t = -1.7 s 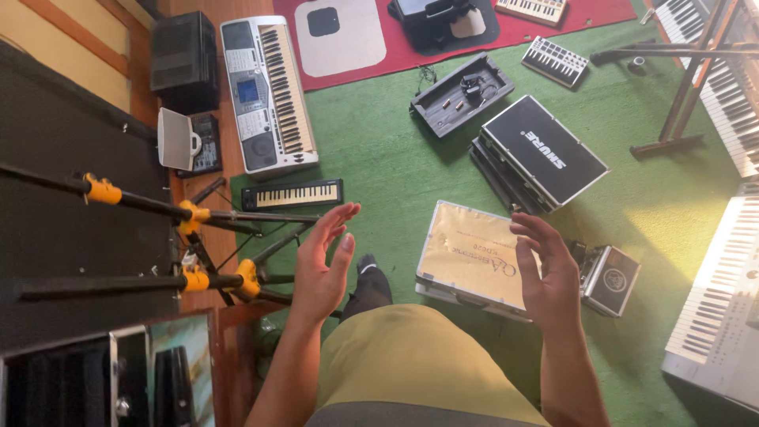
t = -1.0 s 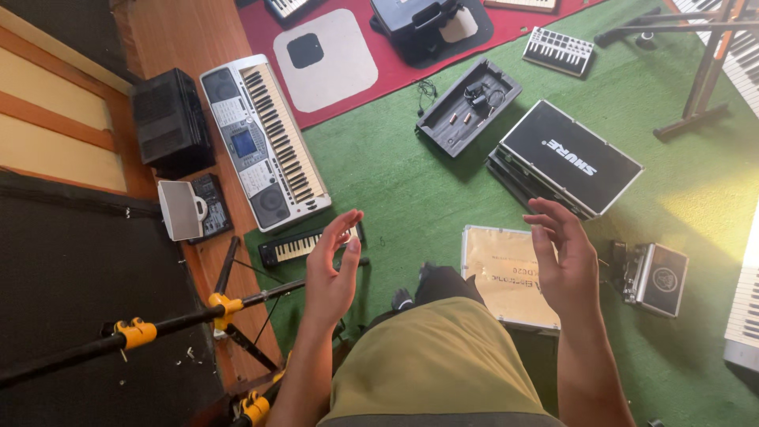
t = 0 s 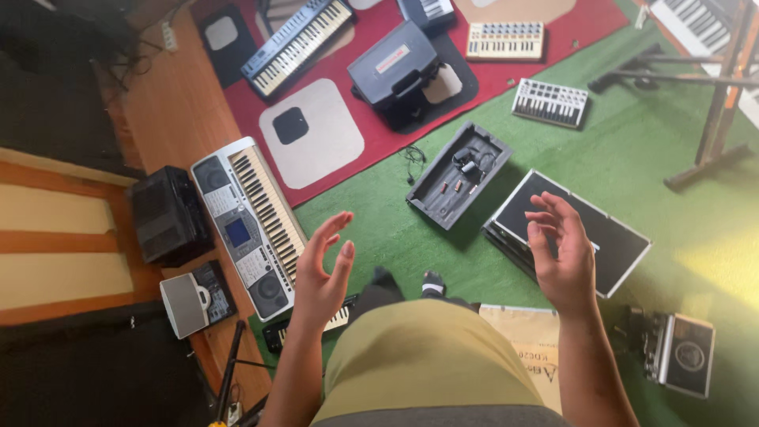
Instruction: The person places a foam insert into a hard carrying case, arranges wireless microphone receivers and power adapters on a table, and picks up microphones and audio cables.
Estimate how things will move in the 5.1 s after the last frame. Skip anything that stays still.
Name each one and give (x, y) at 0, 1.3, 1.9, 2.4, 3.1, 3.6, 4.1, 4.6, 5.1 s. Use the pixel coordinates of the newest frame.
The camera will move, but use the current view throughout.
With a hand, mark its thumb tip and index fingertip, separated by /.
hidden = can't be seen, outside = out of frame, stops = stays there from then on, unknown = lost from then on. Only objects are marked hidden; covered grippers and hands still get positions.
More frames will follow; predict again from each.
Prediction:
black power adapter with coiled cord: (464, 160) (464, 160) (464, 160) (464, 160) (464, 160) (462, 156) (459, 163) (450, 157) (437, 127)
black power adapter with label and cord: (473, 172) (473, 172) (473, 172) (473, 172) (473, 172) (469, 168) (472, 168) (472, 163) (489, 142)
left hand: (350, 243)/(343, 213) outside (463, 7)/outside (463, 68)/(471, 54) (442, 113)/(443, 109) (464, 152)/(466, 138) (465, 156)/(462, 148) (461, 148)/(456, 141) (446, 106)/(449, 102)
right hand: (533, 224)/(545, 194) (501, 98)/(529, 83) (550, 105)/(575, 88) (524, 131)/(539, 122) (497, 167)/(506, 164) (469, 173)/(478, 174) (467, 164)/(478, 169) (470, 160)/(472, 162) (491, 140)/(490, 139)

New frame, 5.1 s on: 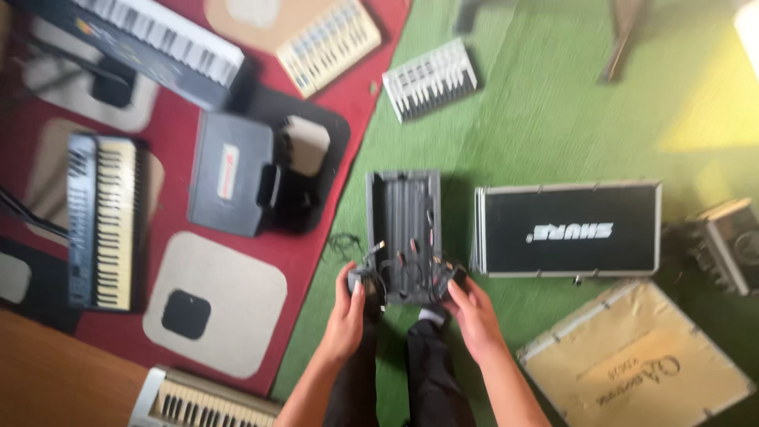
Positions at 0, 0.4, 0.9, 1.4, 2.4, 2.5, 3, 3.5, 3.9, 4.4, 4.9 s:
black power adapter with coiled cord: (363, 282) (367, 355) (368, 380) (387, 408) outside outside outside outside outside outside outside
black power adapter with label and cord: (448, 280) (523, 371) outside outside outside outside outside outside outside outside outside
left hand: (360, 286)/(356, 265) (364, 377)/(354, 330) (369, 421)/(354, 360) outside/(377, 392) outside outside outside outside outside outside outside
right hand: (452, 284)/(444, 271) (535, 383)/(515, 343) outside/(603, 408) outside outside outside outside outside outside outside outside

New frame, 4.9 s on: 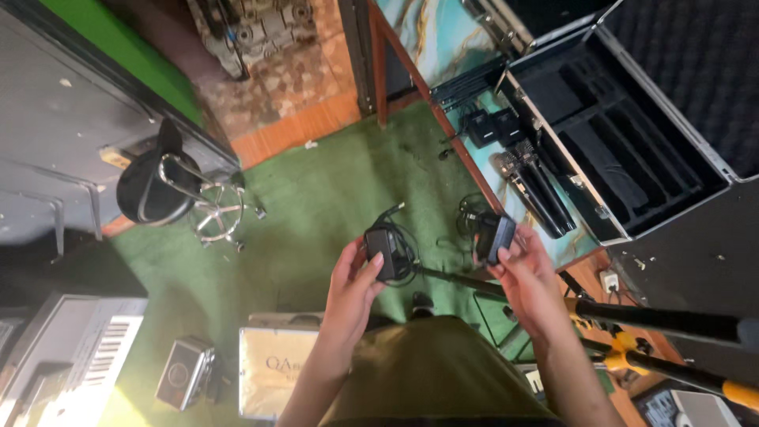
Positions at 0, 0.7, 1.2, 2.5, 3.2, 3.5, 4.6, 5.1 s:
black power adapter with coiled cord: (383, 251) (340, 118) (303, 42) outside outside outside (453, 29) (463, 24)
black power adapter with label and cord: (495, 240) (443, 122) (391, 55) outside outside outside (465, 40) (478, 30)
left hand: (376, 258)/(373, 236) (333, 118)/(335, 110) (294, 39)/(301, 39) outside outside outside (454, 26)/(451, 28) (461, 25)/(462, 20)
right hand: (502, 254)/(505, 227) (450, 129)/(459, 115) (394, 60)/(407, 50) outside outside outside (466, 44)/(478, 48) (477, 32)/(489, 32)

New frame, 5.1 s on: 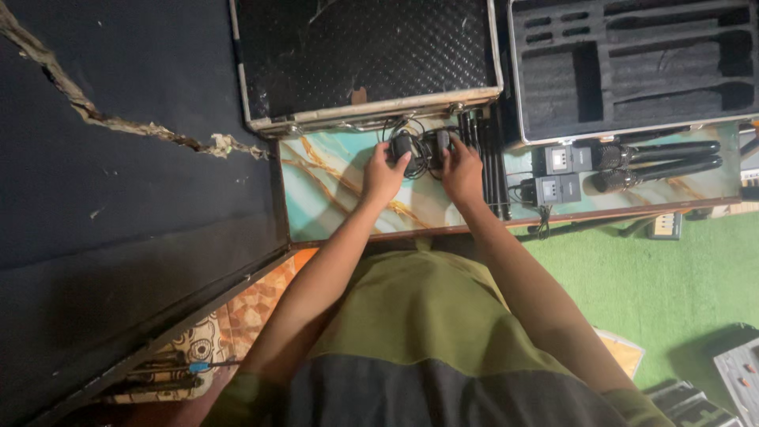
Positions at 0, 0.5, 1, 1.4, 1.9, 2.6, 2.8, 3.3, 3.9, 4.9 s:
left hand: (408, 156)/(389, 145) (405, 155)/(392, 140) (399, 133)/(386, 97) (446, 107)/(441, 17) (703, 260)/(751, 204) outside outside outside outside outside
right hand: (446, 150)/(452, 134) (439, 159)/(456, 138) (468, 134)/(490, 100) (613, 142)/(662, 82) outside outside outside outside outside outside

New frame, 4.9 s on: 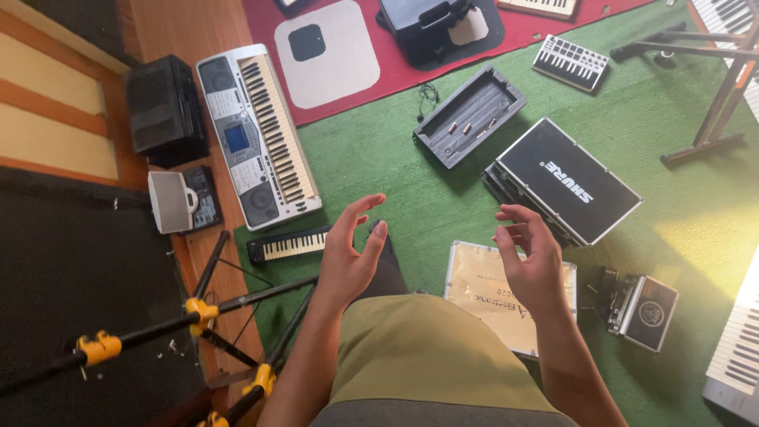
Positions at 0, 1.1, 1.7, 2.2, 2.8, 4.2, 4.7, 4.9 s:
left hand: (384, 226)/(379, 197) outside outside outside outside (435, 70)/(442, 57) (427, 99)/(447, 83) (422, 106)/(444, 93)
right hand: (500, 229)/(504, 207) (484, 9)/outside outside outside outside (468, 98)/(486, 96) (454, 116)/(474, 110) (453, 118)/(469, 111)

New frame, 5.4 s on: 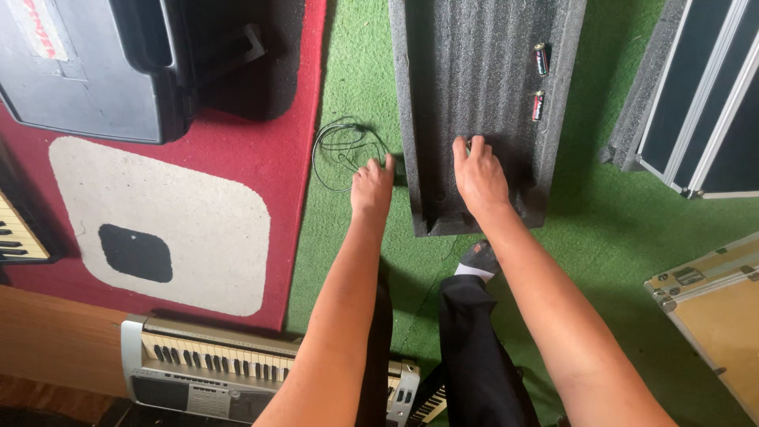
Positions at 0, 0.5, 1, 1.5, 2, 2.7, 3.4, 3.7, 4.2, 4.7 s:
thin black lapel microphone cable: (349, 152) (341, 142) (338, 128) (337, 150) (347, 112) (372, 109) stops
red and black AA battery: (537, 106) (539, 102) hidden hidden hidden (535, 114) (525, 113) (521, 112) (514, 111) (518, 122)
black AA battery with red label: (541, 59) (541, 59) (541, 59) (543, 60) (548, 65) (548, 65) (544, 84) (543, 91) (540, 103) hidden
gray foam insert tray: (482, 104) (482, 104) (482, 104) (495, 115) (495, 113) (484, 113) stops
left hand: (380, 179)/(386, 154) (375, 180)/(375, 175) (353, 151)/(379, 105) (362, 153)/(358, 129) (376, 110)/(368, 119) (431, 114)/(422, 116) (426, 117)/(427, 92) (423, 116)/(422, 91) (427, 119)/(430, 99) (425, 119)/(429, 100)
right hand: (466, 158)/(465, 139) (526, 122)/(538, 98) (525, 105)/(556, 81) (523, 84)/(556, 61) (504, 83)/(523, 75) (451, 108)/(464, 115) (538, 91)/(556, 43) (539, 90)/(554, 48) (513, 116)/(533, 98) (525, 121)/(548, 96)

